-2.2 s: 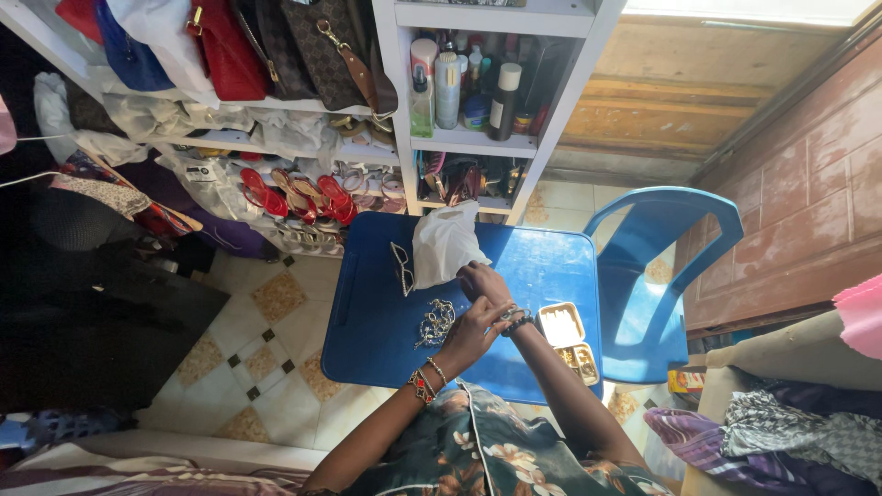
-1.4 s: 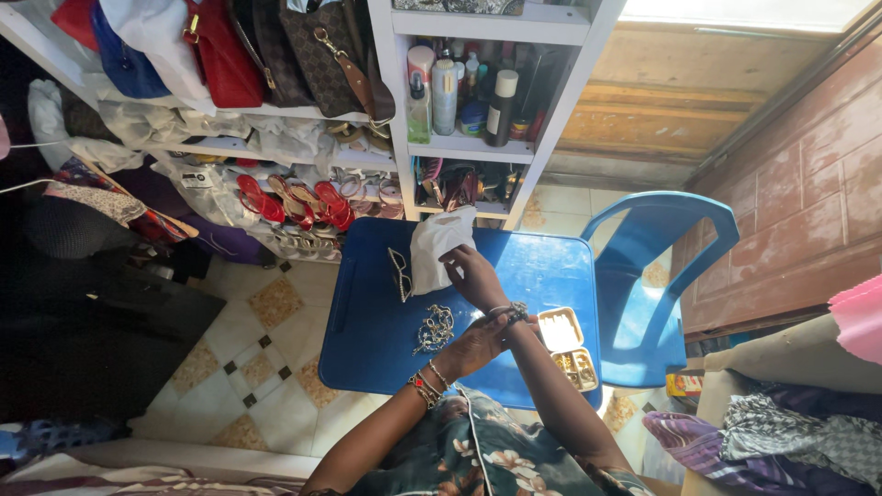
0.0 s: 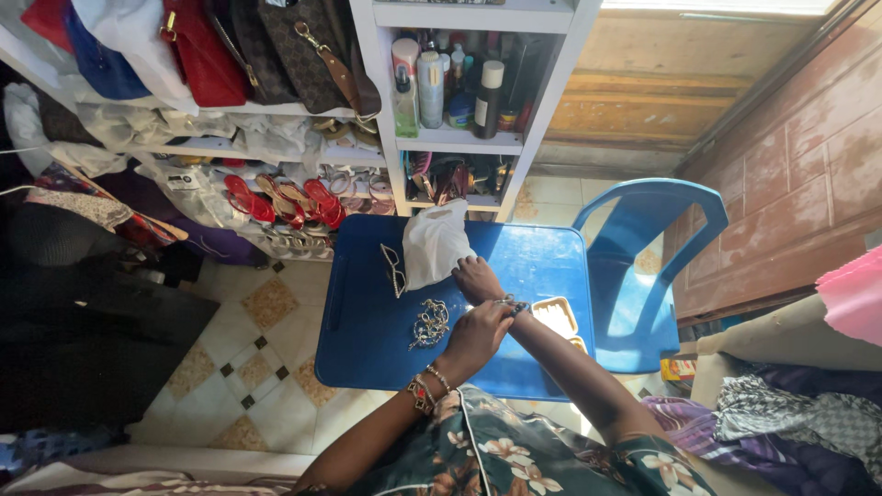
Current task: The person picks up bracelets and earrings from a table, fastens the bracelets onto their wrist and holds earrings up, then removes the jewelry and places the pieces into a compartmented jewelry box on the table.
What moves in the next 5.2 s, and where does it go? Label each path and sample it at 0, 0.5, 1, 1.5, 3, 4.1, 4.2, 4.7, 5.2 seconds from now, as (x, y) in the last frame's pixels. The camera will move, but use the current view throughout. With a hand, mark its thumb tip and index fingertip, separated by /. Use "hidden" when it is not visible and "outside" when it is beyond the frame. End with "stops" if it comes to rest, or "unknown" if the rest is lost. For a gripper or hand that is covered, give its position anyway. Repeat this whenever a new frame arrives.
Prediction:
left hand: (509, 325)/(506, 312) (520, 339)/(518, 319) (496, 308)/(520, 301) (468, 297)/(500, 283) (496, 329)/(510, 305) (483, 357)/(524, 321) (480, 356)/(526, 321) (490, 351)/(525, 315) (469, 282)/(521, 290)
right hand: (457, 279)/(455, 274) (456, 281)/(454, 277) (442, 251)/(440, 243) (436, 266)/(429, 258) (429, 276)/(424, 269) (520, 231)/(480, 217) (513, 234)/(470, 221) (524, 223)/(480, 206) (520, 216)/(481, 201)

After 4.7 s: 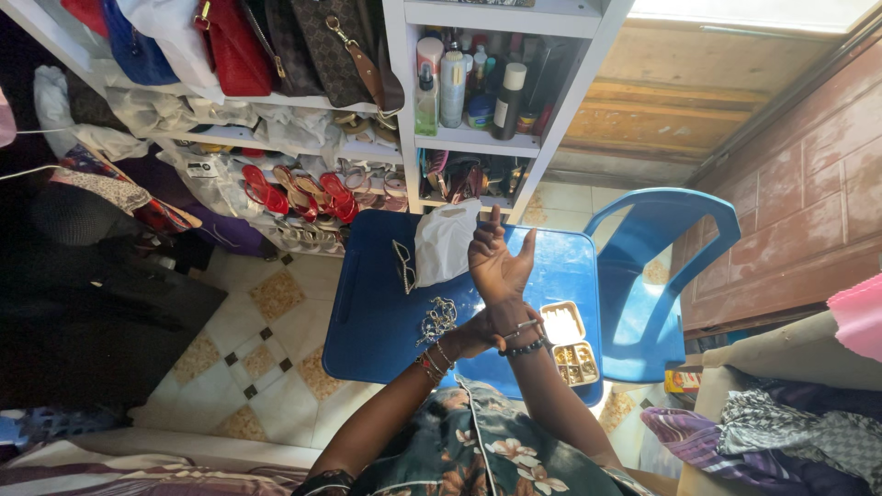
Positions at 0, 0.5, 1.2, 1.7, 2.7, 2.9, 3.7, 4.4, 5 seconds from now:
left hand: (499, 349)/(534, 316) (482, 280)/(532, 291) (497, 297)/(510, 295) (508, 298)/(522, 305) (520, 334)/(533, 318) (513, 330)/(531, 315) (521, 331)/(530, 329) (514, 320)/(525, 321) (517, 330)/(526, 336)
right hand: (538, 225)/(495, 206) (534, 218)/(496, 201) (493, 221)/(462, 221) (462, 240)/(464, 239) (449, 269)/(446, 263) (442, 271)/(438, 263) (448, 274)/(443, 270) (453, 290)/(454, 288) (449, 290)/(447, 285)

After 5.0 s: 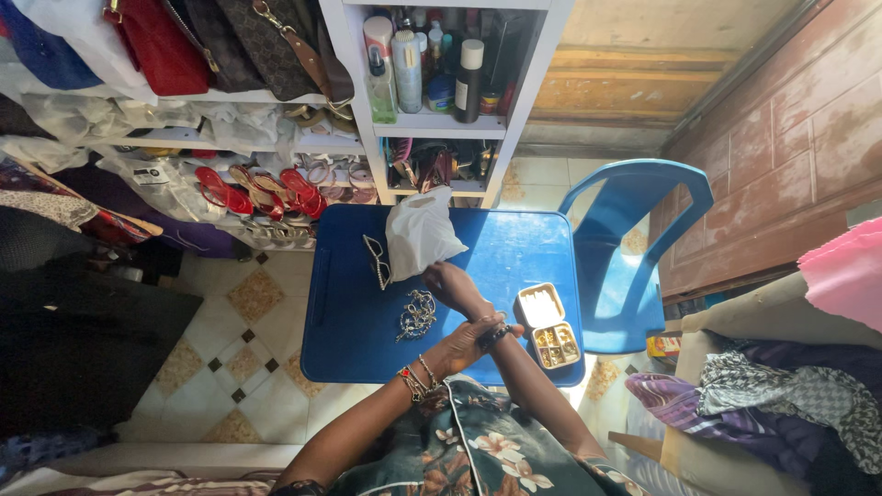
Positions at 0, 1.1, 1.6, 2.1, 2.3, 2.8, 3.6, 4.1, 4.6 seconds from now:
compartmented jewelry box: (549, 325) (522, 312) (466, 290) (467, 290) (477, 293) stops
tangle of silver chain jewelry: (416, 314) (416, 314) (416, 314) (423, 313) (441, 320) (448, 320) stops
left hand: (497, 318)/(507, 322) (402, 306)/(414, 307) (424, 299)/(430, 301) (428, 316)/(421, 307) (452, 319)/(445, 307) (438, 313)/(438, 310) (438, 311)/(442, 310) (445, 309)/(450, 310) (415, 314)/(424, 314)
right hand: (426, 282)/(424, 276) (532, 314)/(539, 309) (475, 298)/(479, 288) (479, 312)/(484, 297) (497, 309)/(501, 293) (481, 331)/(487, 325) (481, 324)/(482, 322) (507, 308)/(493, 305) (491, 317)/(487, 312)

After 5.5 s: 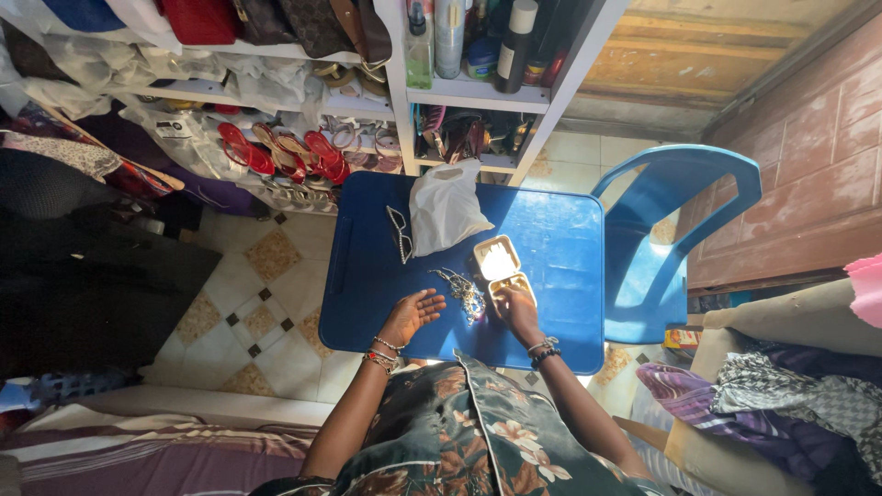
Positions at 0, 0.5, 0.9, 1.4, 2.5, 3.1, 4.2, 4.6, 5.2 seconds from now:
left hand: (425, 291)/(434, 292) (413, 284)/(423, 286) (419, 279)/(428, 280) (466, 287)/(474, 273) (472, 290)/(473, 286) (448, 279)/(448, 271) (482, 300)/(488, 289) (430, 276)/(439, 275) (422, 282)/(418, 279)
right hand: (496, 300)/(492, 292) (457, 291)/(462, 281) (470, 291)/(468, 283) (472, 289)/(468, 280) (468, 303)/(470, 295) (470, 299)/(468, 299) (491, 278)/(479, 261) (499, 284)/(492, 279) (530, 294)/(535, 283)

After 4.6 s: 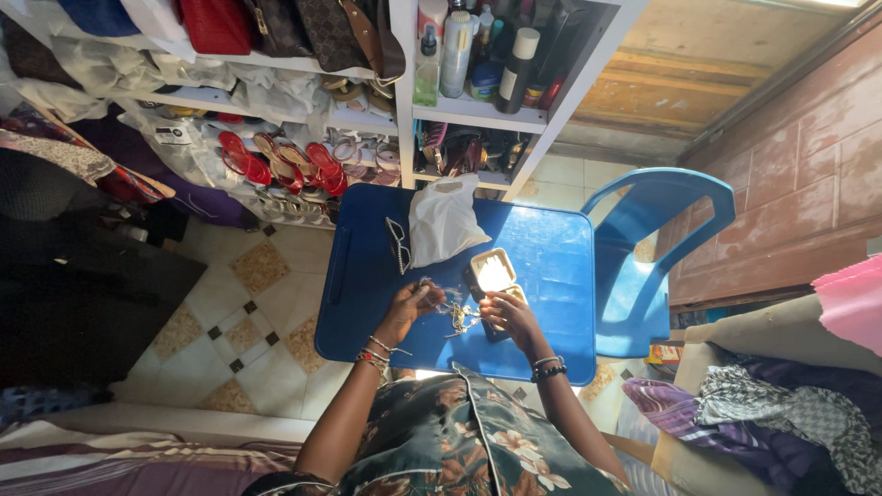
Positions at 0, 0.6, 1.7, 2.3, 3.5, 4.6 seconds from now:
tangle of silver chain jewelry: (458, 314) (459, 318) (464, 318) (479, 325) stops
beaded charm bracelet: (420, 291) (402, 295) stops
left hand: (427, 287)/(434, 287) (416, 294)/(411, 292) (434, 311)/(439, 302) (447, 317)/(440, 289) (480, 285)/(480, 288) (503, 299)/(498, 289)
right hand: (494, 296)/(486, 292) (523, 306)/(528, 296) (485, 313)/(482, 305) (477, 302)/(483, 296) (514, 296)/(506, 290) (521, 295)/(506, 281)

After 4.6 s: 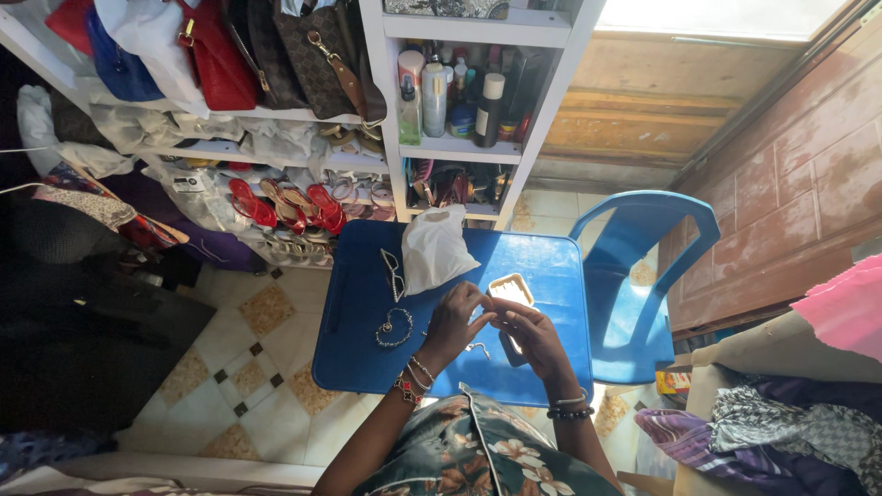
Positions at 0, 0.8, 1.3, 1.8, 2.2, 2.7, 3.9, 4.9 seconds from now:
thin silver chain bracelet: (485, 304) (488, 314) (486, 306) (476, 305) (480, 308) (465, 312) (485, 320) (482, 310)
left hand: (491, 318)/(485, 308) (489, 307)/(488, 305) (484, 302)/(484, 304) (445, 282)/(455, 285) (435, 296)/(439, 298) (445, 308)/(450, 300) (484, 314)/(484, 319) (479, 306)/(482, 312)
right hand: (510, 315)/(496, 302) (496, 321)/(492, 306) (489, 323)/(492, 312) (501, 324)/(492, 323) (533, 313)/(529, 309) (519, 321)/(510, 314) (488, 323)/(489, 318) (486, 314)/(486, 308)

